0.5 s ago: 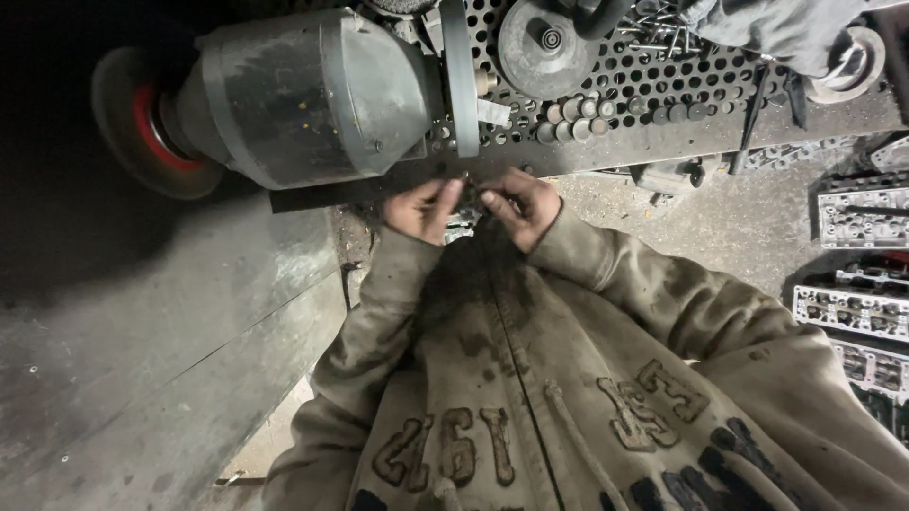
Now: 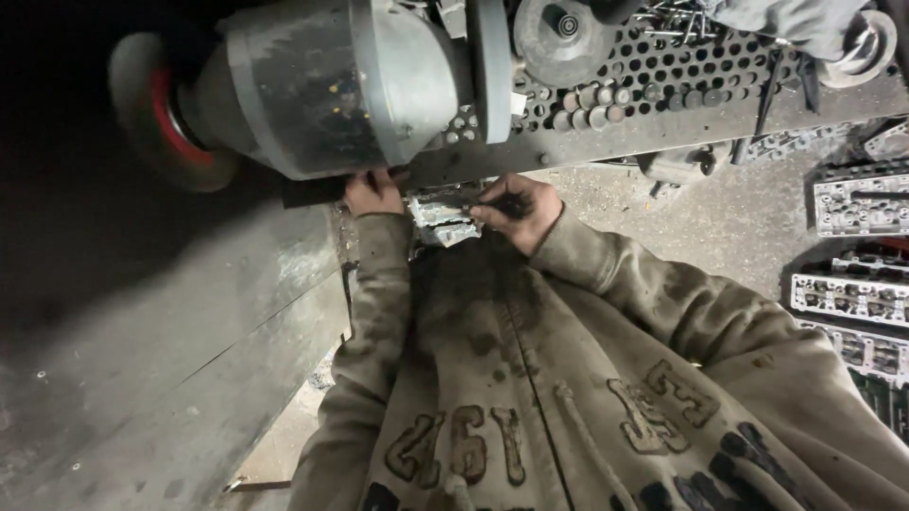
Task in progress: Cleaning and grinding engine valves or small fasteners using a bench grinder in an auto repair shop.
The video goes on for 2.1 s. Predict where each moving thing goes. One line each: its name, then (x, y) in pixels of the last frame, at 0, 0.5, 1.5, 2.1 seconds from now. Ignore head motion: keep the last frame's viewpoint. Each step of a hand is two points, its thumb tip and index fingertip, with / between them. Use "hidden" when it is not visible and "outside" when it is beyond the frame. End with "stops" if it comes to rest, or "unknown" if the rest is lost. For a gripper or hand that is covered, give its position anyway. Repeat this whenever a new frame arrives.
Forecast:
metal engine valve: (483, 202) (511, 187) (708, 117) (692, 131)
small bunch of dark engine valves: (513, 206) (537, 188) (771, 153) (712, 134)
left hand: (381, 164)/(382, 160) (479, 195)/(484, 186) (698, 142)/(716, 111) (697, 113)/(697, 114)
right hand: (475, 212)/(486, 205) (518, 209)/(516, 206) (764, 159)/(750, 141) (771, 91)/(703, 126)

